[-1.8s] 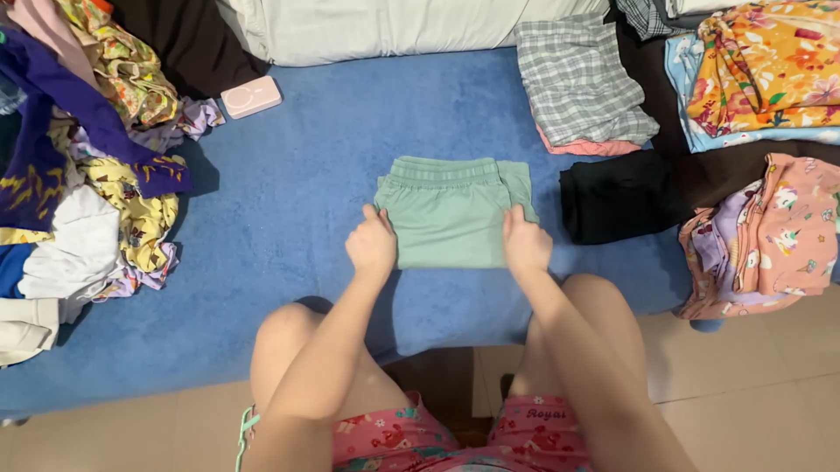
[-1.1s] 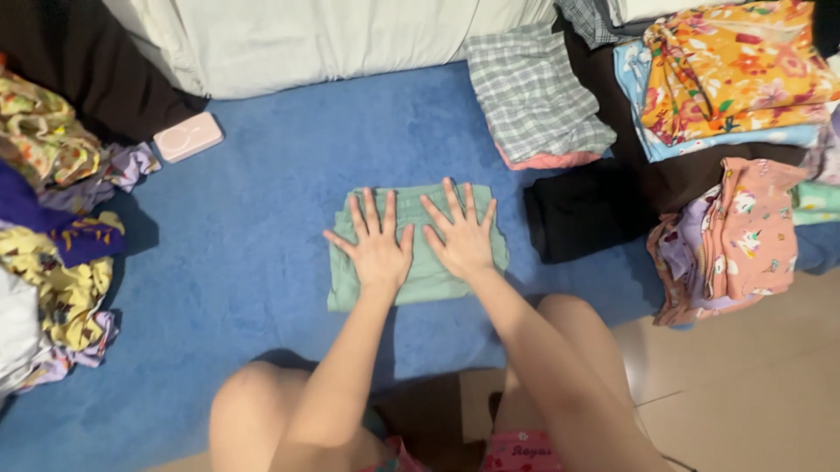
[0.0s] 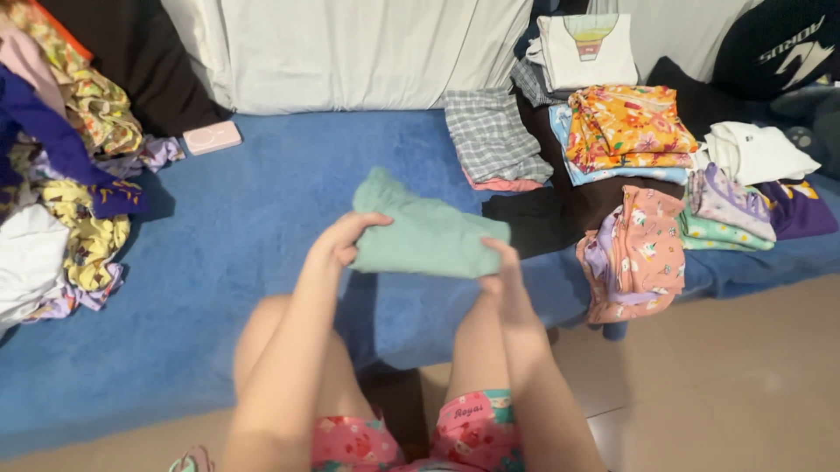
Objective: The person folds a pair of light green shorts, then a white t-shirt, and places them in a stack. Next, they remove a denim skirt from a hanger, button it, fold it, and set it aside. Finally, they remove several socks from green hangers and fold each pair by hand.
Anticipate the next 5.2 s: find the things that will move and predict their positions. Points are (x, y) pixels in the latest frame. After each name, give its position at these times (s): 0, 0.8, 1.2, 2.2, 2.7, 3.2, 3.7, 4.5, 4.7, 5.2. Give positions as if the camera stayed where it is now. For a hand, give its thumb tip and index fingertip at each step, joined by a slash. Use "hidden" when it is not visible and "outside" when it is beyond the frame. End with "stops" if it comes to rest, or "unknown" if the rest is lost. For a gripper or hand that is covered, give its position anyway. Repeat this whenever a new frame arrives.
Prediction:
light green shorts: (427, 236) (417, 176) (407, 172) stops
folded clothes stack with white printed t-shirt: (584, 55) (584, 55) (584, 55) (589, 54) (593, 42) (593, 35) (533, 19) (514, 208) (492, 194) (566, 60)
left hand: (386, 223)/(389, 225) (384, 192)/(362, 147) (398, 238)/(401, 180) (388, 213)/(381, 178) (388, 211)/(379, 177) (390, 214)/(381, 180) (393, 180)/(388, 157) (467, 255)/(459, 208) (464, 196)/(470, 179) outside/(539, 8)
right hand: (485, 239)/(475, 232) (457, 195)/(472, 170) (418, 211)/(422, 187) (597, 79)/(572, 97) (602, 60)/(588, 72) (619, 43)/(603, 65) outside (520, 212)/(484, 191) (560, 165)/(545, 158) (591, 126)/(572, 122)

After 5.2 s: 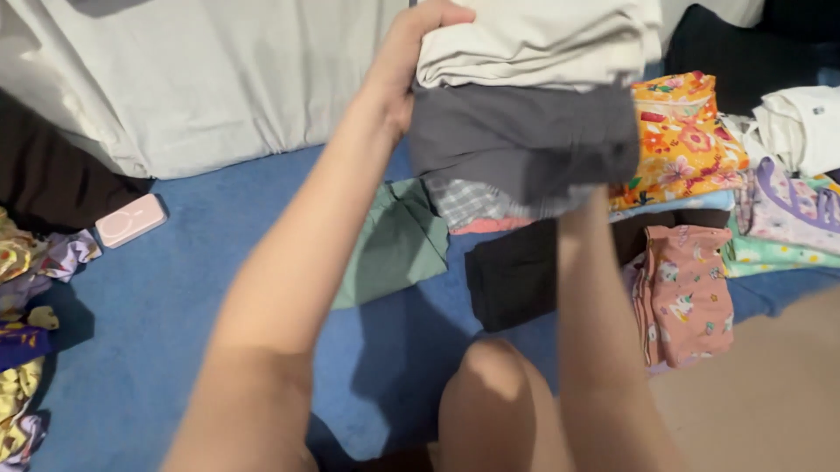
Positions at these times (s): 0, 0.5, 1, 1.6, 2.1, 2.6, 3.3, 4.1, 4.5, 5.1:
light green shorts: (394, 246) (394, 246) (394, 246) (394, 246) (394, 246) (394, 246) (355, 316) (551, 94) (523, 122) (500, 138)
folded clothes stack with white printed t-shirt: (532, 92) (474, 161) (465, 160) (315, 200) (347, 253) (340, 248) (342, 249) (548, 8) (559, 40) (528, 65)
folded grey plaid and pink garments: (475, 207) (475, 207) (380, 226) (213, 259) (267, 281) (267, 281) (264, 247) hidden hidden hidden
left hand: (467, 20)/(482, 29) (453, 178)/(430, 176) (435, 164)/(445, 167) (327, 244)/(313, 232) (360, 274)/(390, 316) (340, 227)/(330, 197) (300, 249)/(256, 243) (467, 2)/(484, 19) (523, 57)/(507, 84) (372, 235)/(345, 220)
right hand: (586, 137)/(562, 131) (506, 228)/(491, 235) (487, 207)/(492, 217) (403, 190)/(396, 181) (436, 240)/(467, 220) (346, 234)/(333, 188) (401, 230)/(446, 211) outside (580, 65)/(612, 51) (414, 174)/(444, 111)

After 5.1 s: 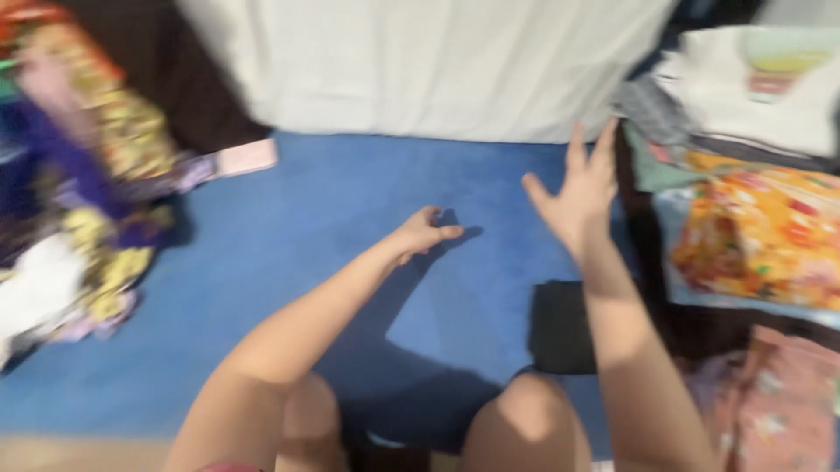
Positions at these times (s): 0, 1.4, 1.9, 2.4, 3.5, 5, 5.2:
light blue denim shorts: hidden outside (337, 294) (366, 384) (344, 389) (359, 349) (353, 337)
blue plastic hanger: hidden hidden (305, 200) (340, 256) (157, 361) (74, 345) outside
left hand: (462, 228)/(436, 206) outside (417, 365)/(417, 362) (376, 209)/(376, 192) (257, 324)/(248, 316) (212, 239)/(215, 246) outside
right hand: (527, 181)/(580, 125) (322, 275)/(328, 246) (388, 224)/(378, 236) (411, 309)/(411, 315) (373, 347)/(354, 324) (392, 300)/(379, 297) (413, 273)/(392, 241)

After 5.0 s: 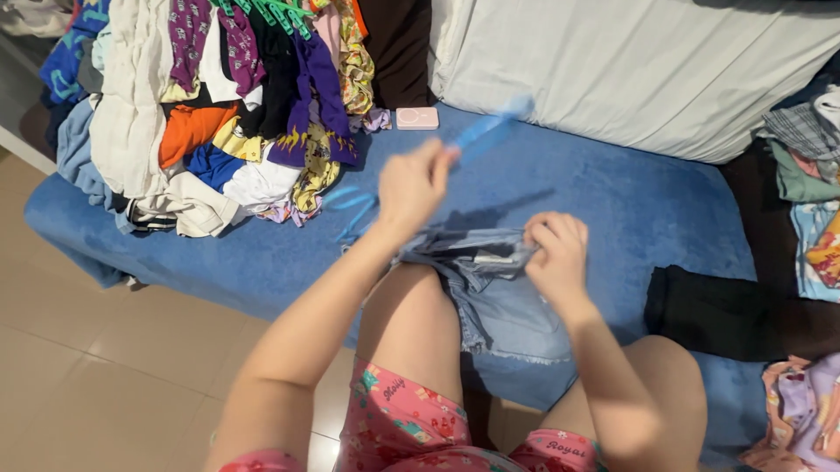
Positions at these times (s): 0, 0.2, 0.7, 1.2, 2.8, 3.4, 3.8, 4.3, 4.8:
light blue denim shorts: (496, 288) (490, 279) (474, 263) (481, 250) (555, 140) (626, 217) (589, 286) (567, 292) (569, 294)
blue plastic hanger: (427, 164) (344, 96) (231, 178) (238, 376) (309, 379) stops
left hand: (452, 151)/(444, 160) (324, 23)/(334, 50) (129, 116)/(170, 141) (256, 323)/(259, 323) unknown
right hand: (541, 251)/(534, 243) (568, 231)/(559, 200) (386, 255)/(394, 235) (302, 343)/(294, 326) (743, 87)/(743, 79) outside (676, 190)/(709, 163) (570, 259)/(579, 245) (581, 257)/(579, 254)

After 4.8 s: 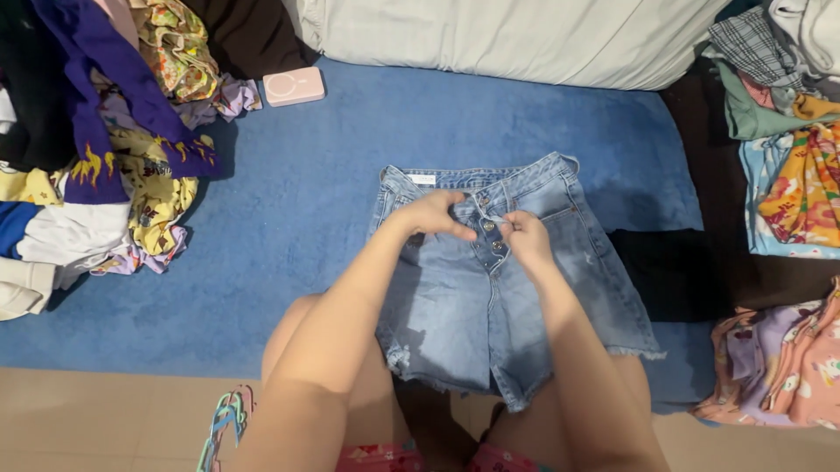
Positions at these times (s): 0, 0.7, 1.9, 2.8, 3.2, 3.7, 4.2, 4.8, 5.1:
left hand: (470, 242)/(466, 204) (476, 224)/(461, 213) (481, 227)/(454, 209) (480, 258)/(460, 251) (473, 244)/(468, 242) (472, 239)/(465, 240) (479, 239)/(473, 239) (487, 244)/(470, 245) (482, 251)/(468, 250)
right hand: (503, 225)/(502, 220) (488, 225)/(491, 221) (475, 249)/(475, 232) (495, 240)/(503, 241) (491, 244)/(497, 242) (487, 242)/(491, 237) (490, 245)/(495, 240) (491, 254)/(487, 245) (497, 258)/(489, 241)

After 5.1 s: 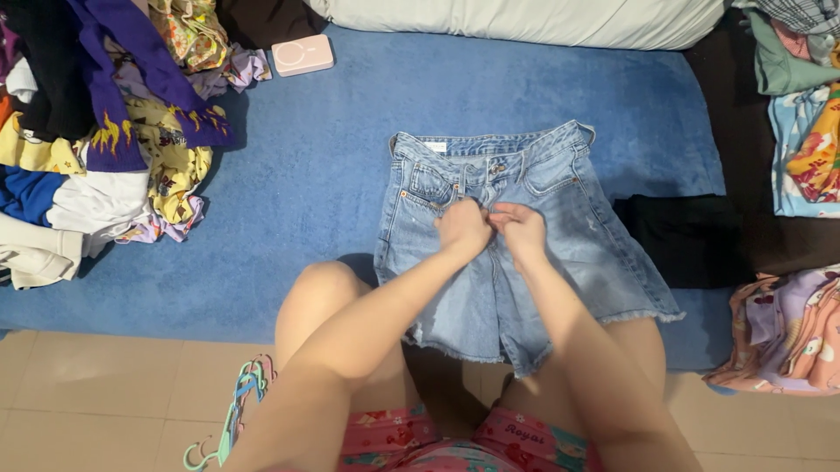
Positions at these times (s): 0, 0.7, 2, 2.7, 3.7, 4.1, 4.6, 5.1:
left hand: (489, 215)/(475, 215) (488, 217)/(472, 208) (485, 218)/(478, 215) (497, 228)/(490, 217) (488, 229)/(475, 216) (484, 229)/(473, 219) (493, 242)/(477, 222) (495, 235)/(477, 217)
right hand: (504, 223)/(496, 206) (500, 225)/(492, 211) (508, 223)/(511, 217) (507, 224)/(511, 217) (497, 237)/(499, 221) (484, 246)/(497, 219) (536, 233)/(534, 209) (521, 236)/(519, 219)

